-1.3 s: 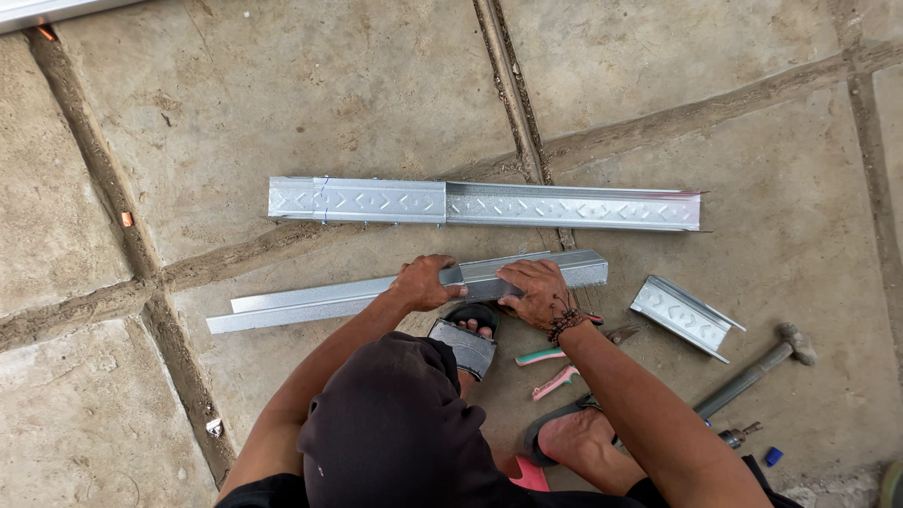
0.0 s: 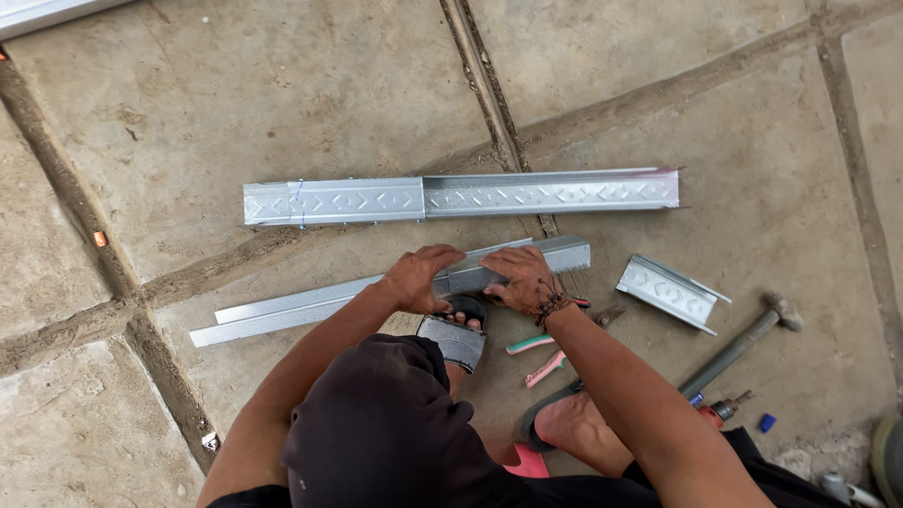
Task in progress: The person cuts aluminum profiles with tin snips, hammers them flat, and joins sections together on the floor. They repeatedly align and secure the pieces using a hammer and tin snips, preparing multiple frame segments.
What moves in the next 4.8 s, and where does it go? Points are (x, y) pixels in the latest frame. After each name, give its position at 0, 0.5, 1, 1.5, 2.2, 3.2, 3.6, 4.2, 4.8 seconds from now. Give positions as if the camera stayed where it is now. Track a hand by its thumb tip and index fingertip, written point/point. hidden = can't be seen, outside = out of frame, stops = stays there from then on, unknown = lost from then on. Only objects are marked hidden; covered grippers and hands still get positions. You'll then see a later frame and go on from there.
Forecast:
long narrow metal profile: (398, 294) (396, 289) (385, 283) (405, 162) (559, 268) (585, 268) (573, 279) (581, 288) (575, 287)
short metal channel offcut: (672, 294) (672, 294) (672, 294) (689, 293) (745, 226) stops
small metal screw: hidden hidden hidden hidden hidden hidden (716, 440) (746, 406) (735, 399)
left hand: (450, 304)/(462, 248) (446, 292)/(455, 256) (442, 280)/(453, 246) (487, 181)/(512, 143) (582, 284)/(611, 261) (616, 289)/(643, 265) (596, 297)/(620, 273) (609, 306)/(637, 277) (604, 305)/(628, 278)
right hand: (484, 291)/(476, 258) (480, 286)/(473, 252) (533, 272)/(534, 218) (713, 335)/(734, 304) (719, 322)/(729, 316) (711, 425)/(715, 433) (710, 434)/(710, 434) (738, 400)/(736, 399) (732, 390)/(729, 392)

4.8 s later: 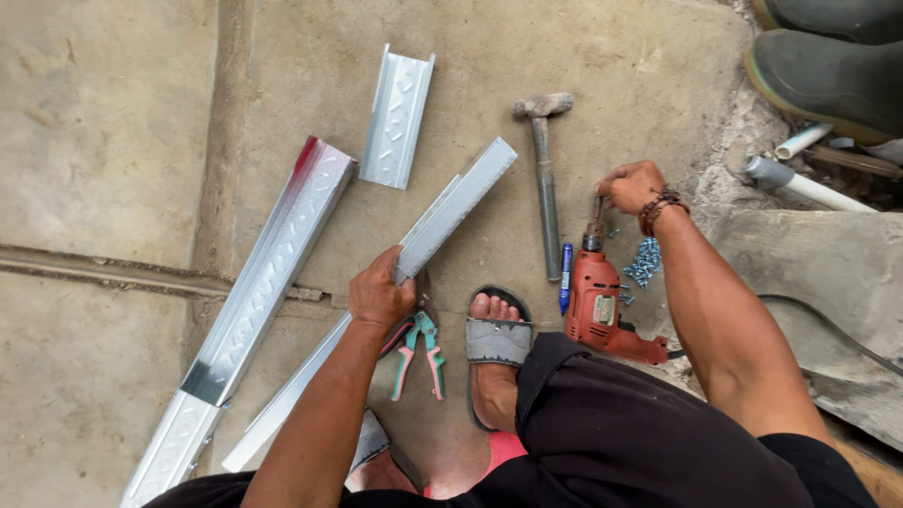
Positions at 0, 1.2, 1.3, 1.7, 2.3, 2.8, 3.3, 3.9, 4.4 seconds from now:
long narrow metal profile: (374, 299) (367, 292) (357, 289) (343, 308) (348, 319) (364, 305) (366, 302) stops
red electric drill: (595, 299) (595, 295) (595, 294) (587, 317) (587, 317) (587, 317) (587, 317) (603, 299) (588, 288)
left hand: (414, 277)/(402, 239) (409, 264)/(402, 231) (403, 259)/(396, 231) (387, 283)/(385, 254) (397, 299)/(384, 260) (425, 243)/(421, 234) (426, 247)/(421, 239) (423, 252)/(419, 231) (433, 243)/(428, 232)
right hand: (597, 186)/(599, 188) (600, 346)/(623, 307) (595, 344)/(623, 304) (486, 245)/(477, 192) (444, 225)/(431, 220) (444, 232)/(427, 225) (512, 241)/(517, 194) (599, 350)/(631, 317) (604, 326)/(630, 300)

